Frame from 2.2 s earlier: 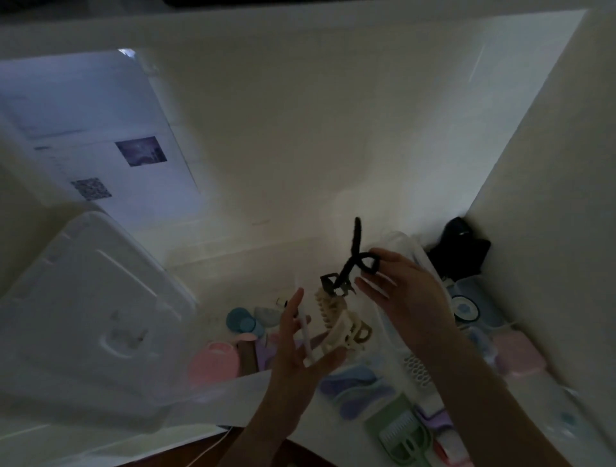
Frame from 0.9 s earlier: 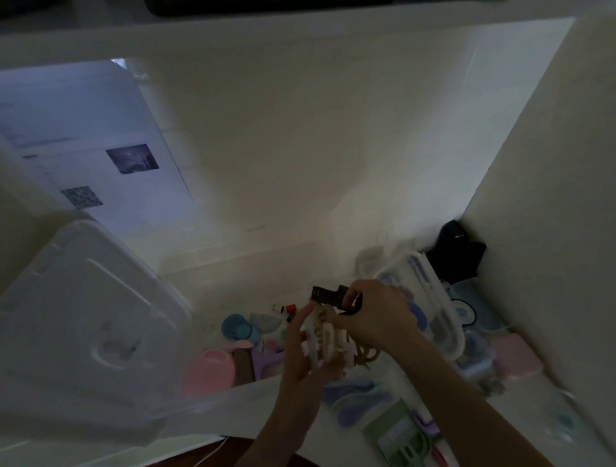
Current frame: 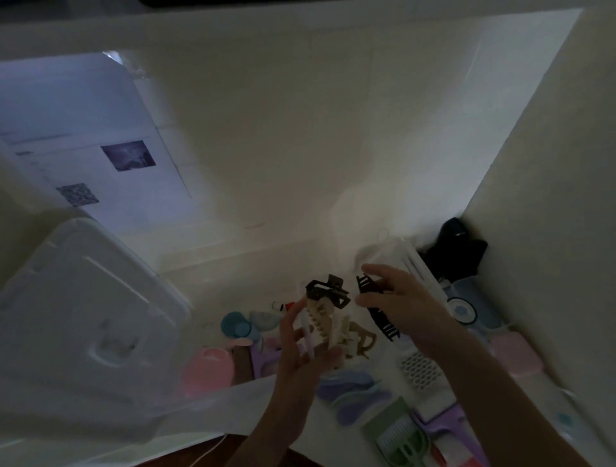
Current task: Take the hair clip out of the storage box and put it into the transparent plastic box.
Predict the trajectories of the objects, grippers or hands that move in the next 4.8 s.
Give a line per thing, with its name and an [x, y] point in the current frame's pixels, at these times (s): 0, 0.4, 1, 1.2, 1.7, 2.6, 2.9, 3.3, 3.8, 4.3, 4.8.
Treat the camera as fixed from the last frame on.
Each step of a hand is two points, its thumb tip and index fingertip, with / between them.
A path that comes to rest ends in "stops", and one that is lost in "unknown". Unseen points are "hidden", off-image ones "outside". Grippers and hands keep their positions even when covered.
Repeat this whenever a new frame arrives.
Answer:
large black looped claw hair clip: [377, 308] [351, 294] [352, 296] [352, 300] [356, 293] [369, 328] [368, 324] [368, 332] [386, 330] [370, 324] [354, 317]
clear rectangular plastic box with hinged lid: [337, 327] [342, 335] [340, 334] [342, 336] [347, 336] [337, 332] [344, 332] [332, 331] stops
black rectangular claw hair clip: [327, 292] [330, 293] [328, 292] [329, 294] [331, 296] [330, 302] [334, 302] [323, 302] stops
beige claw hair clip: [321, 314] [330, 319] [328, 321] [330, 322] [332, 318] [331, 319] [336, 317] [324, 313] [328, 310] [329, 311] [328, 316]
cream claw hair clip: [339, 332] [347, 343] [345, 343] [346, 347] [357, 346] [338, 340] [342, 333] [334, 326] [334, 329] [331, 333] [331, 336]
brown claw hair clip: [361, 340] [369, 354] [372, 356] [373, 357] [373, 349] [366, 356] [364, 359] [355, 345] [348, 350] [345, 358] [345, 361]
left hand: [345, 351]/[309, 303] [351, 354]/[326, 309] [350, 355]/[325, 309] [351, 357]/[323, 307] [351, 362]/[320, 310] [349, 357]/[313, 306] [344, 346]/[318, 307] [331, 333]/[308, 306] [328, 328]/[305, 299] [325, 331]/[305, 303] [329, 333]/[310, 303]
right hand: [356, 296]/[357, 269] [325, 297]/[357, 303] [330, 298]/[346, 290] [334, 309]/[341, 302] [348, 307]/[347, 310] [355, 349]/[361, 339] [354, 329]/[377, 346] [347, 342]/[358, 312] [366, 335]/[360, 334] [360, 344]/[361, 332] [329, 334]/[356, 334]

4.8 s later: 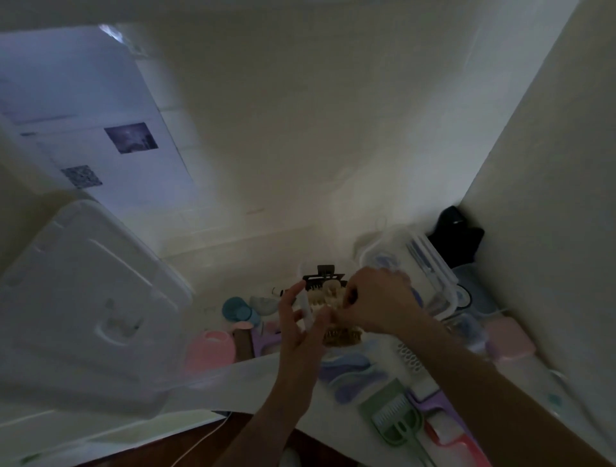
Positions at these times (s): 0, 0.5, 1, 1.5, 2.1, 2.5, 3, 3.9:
large black looped claw hair clip: [351, 296] [380, 294] [348, 311] [349, 316] [351, 308] [360, 313] [362, 315] [367, 308]
clear rectangular plastic box with hinged lid: [332, 308] [329, 310] [330, 310] [332, 312] [332, 306] [350, 301] [346, 305] [356, 298]
black rectangular claw hair clip: [325, 278] [322, 280] [319, 282] [324, 285] [322, 279] [341, 276] [336, 276] [343, 273]
left hand: [327, 310]/[308, 282] [326, 322]/[295, 282] [319, 325]/[298, 282] [322, 326]/[298, 285] [325, 306]/[298, 276] [318, 306]/[318, 284] [332, 310]/[307, 280] [320, 296]/[322, 276]
right hand: [327, 311]/[353, 311] [368, 264]/[349, 257] [363, 272]/[358, 260] [359, 310]/[350, 301] [423, 277]/[412, 277] [346, 330]/[343, 298] [339, 343]/[354, 293] [339, 349]/[372, 274]

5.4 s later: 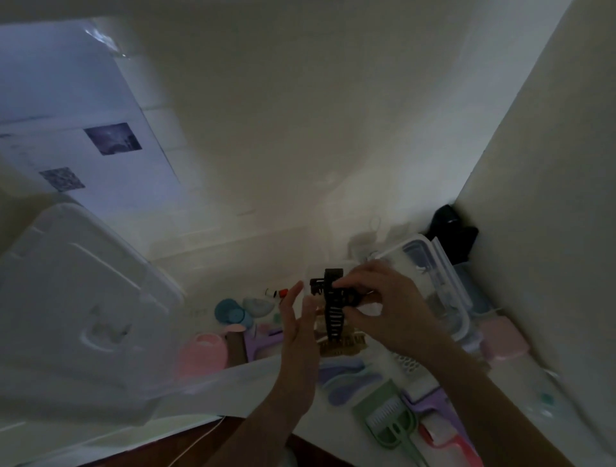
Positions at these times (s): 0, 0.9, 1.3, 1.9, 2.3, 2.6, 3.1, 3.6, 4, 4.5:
large black looped claw hair clip: [336, 304] [330, 311] [325, 314] [345, 306] [349, 301] [351, 285] [355, 284] [363, 292] [377, 319] [381, 349]
clear rectangular plastic box with hinged lid: [340, 311] [338, 309] [338, 308] [345, 298] [352, 300] [349, 279] [356, 274] [360, 281] [370, 313] [367, 339]
black rectangular claw hair clip: [321, 284] [325, 282] [327, 280] [329, 273] [324, 275] [316, 267] [316, 263] [319, 272] [326, 307] [328, 337]
beige claw hair clip: hidden hidden [337, 291] hidden hidden hidden [339, 265] [343, 275] [348, 304] [348, 331]
cream claw hair clip: hidden hidden [348, 311] hidden hidden hidden hidden hidden hidden [365, 339]
brown claw hair clip: [345, 344] [341, 343] [343, 337] hidden hidden hidden [385, 281] [393, 288] [401, 324] [401, 347]
left hand: [310, 294]/[307, 279] [320, 302]/[308, 280] [315, 295]/[306, 279] [336, 298]/[315, 284] [325, 275]/[323, 275] [322, 278]/[316, 266] [334, 282]/[313, 261] [313, 271]/[314, 267] [315, 290]/[309, 289] [321, 320]/[321, 288]
right hand: [345, 308]/[337, 284] [348, 317]/[340, 282] [384, 304]/[389, 287] [340, 346]/[345, 296] [359, 341]/[358, 287] [391, 280]/[396, 250] [386, 301]/[402, 249] [385, 337]/[396, 255] [419, 256]/[402, 270] [429, 241]/[457, 247]

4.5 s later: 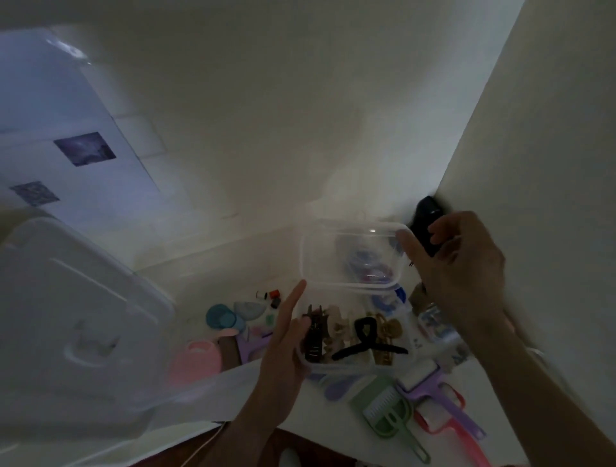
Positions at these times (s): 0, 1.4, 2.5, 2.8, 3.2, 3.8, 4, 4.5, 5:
large black looped claw hair clip: [368, 341] [340, 360] [344, 350] [346, 348] [342, 337] [349, 313] [349, 310] [384, 318] [506, 412]
clear rectangular plastic box with hinged lid: [354, 332] [343, 341] [341, 335] [344, 329] [347, 316] [346, 297] [348, 294] [386, 299] [531, 400]
black rectangular claw hair clip: [316, 333] [311, 339] [309, 332] [308, 330] [307, 317] [305, 298] [307, 295] [341, 296] [477, 372]
beige claw hair clip: [335, 325] [332, 329] [331, 323] [331, 321] [330, 310] [329, 295] [329, 291] [366, 294] [503, 385]
cream claw hair clip: [352, 332] hidden [355, 318] [358, 319] [356, 312] [357, 294] [357, 291] [392, 298] [530, 406]
brown claw hair clip: [387, 337] hidden hidden [385, 326] [380, 326] hidden hidden hidden hidden
left hand: [308, 317]/[306, 285] [311, 334]/[299, 286] [310, 327]/[299, 280] [305, 322]/[298, 279] [289, 297]/[293, 272] [322, 306]/[306, 273] [332, 334]/[308, 270] [359, 339]/[342, 267] [476, 417]/[474, 332]
right hand: [405, 231]/[432, 236] [347, 355]/[350, 347] [358, 344]/[355, 334] [395, 271]/[403, 253] [396, 287]/[380, 275] [354, 345]/[355, 277] [359, 340]/[360, 273] [385, 347]/[397, 281] [509, 445]/[543, 401]

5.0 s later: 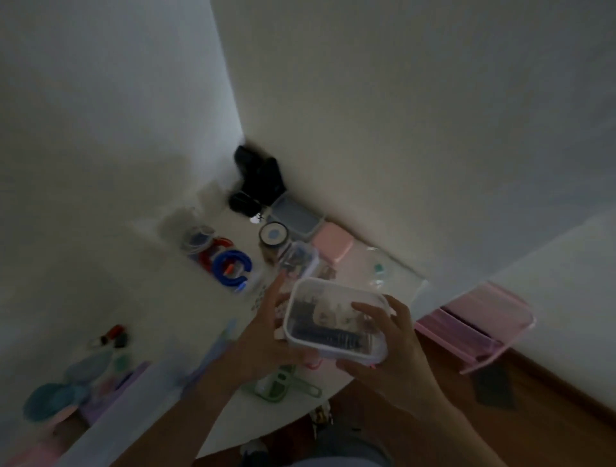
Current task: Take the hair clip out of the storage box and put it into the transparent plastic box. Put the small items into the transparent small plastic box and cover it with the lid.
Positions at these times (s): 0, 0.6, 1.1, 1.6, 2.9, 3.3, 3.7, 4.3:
large black looped claw hair clip: [332, 336] [367, 322] hidden hidden hidden hidden hidden [362, 317]
clear rectangular plastic box with hinged lid: [337, 320] [376, 310] stops
black rectangular claw hair clip: [301, 314] [351, 302] hidden hidden hidden hidden hidden [344, 301]
small teal and clear item: [121, 363] [121, 363] [121, 363] [121, 363] hidden [113, 347] [105, 351] hidden
small pink and clear item: hidden hidden hidden hidden [84, 435] [73, 415] [63, 395] [205, 304]
left hand: [313, 355]/[291, 277] [345, 321]/[336, 307] [296, 303]/[289, 299] [9, 443]/outside [69, 428]/[74, 423] [107, 411]/[117, 402] [75, 393]/[65, 386] [215, 321]/[204, 280]
right hand: [338, 365]/[356, 308] [372, 341]/[392, 305] [323, 305]/[327, 288] [103, 359]/[93, 346] [92, 392]/[91, 373] [98, 370]/[101, 349] [87, 358]/[85, 345] [203, 271]/[188, 281]

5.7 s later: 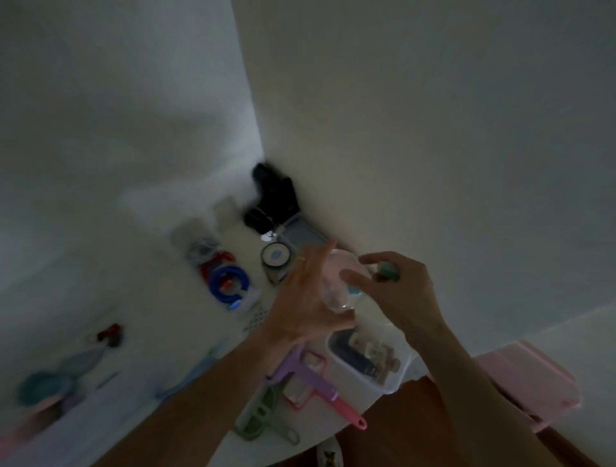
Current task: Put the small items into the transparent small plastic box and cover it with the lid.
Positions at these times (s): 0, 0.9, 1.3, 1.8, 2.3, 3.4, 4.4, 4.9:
small round clear plastic container: [343, 281] outside [135, 371] [310, 331] [314, 316] outside outside [132, 367]
small round clear lid: hidden hidden hidden [377, 306] [354, 273] [120, 340] [97, 355] [213, 319]
small teal and clear item: [386, 272] [94, 297] [215, 313] [312, 325] [317, 313] hidden hidden hidden
small pink and clear item: hidden hidden hidden [308, 344] [314, 331] hidden hidden hidden
left hand: [356, 317]/[335, 244] [141, 370]/[75, 311] [215, 374]/[175, 308] [332, 357]/[300, 301] [333, 346]/[305, 290] [102, 333]/[171, 301] [105, 307]/[191, 301] [158, 296]/[225, 299]
right hand: [345, 270]/[360, 263] [62, 308]/[55, 303] [161, 324]/[141, 311] [399, 312]/[401, 315] [373, 279]/[378, 273] [104, 381]/[111, 285] [108, 429]/[67, 293] [205, 323]/[212, 292]

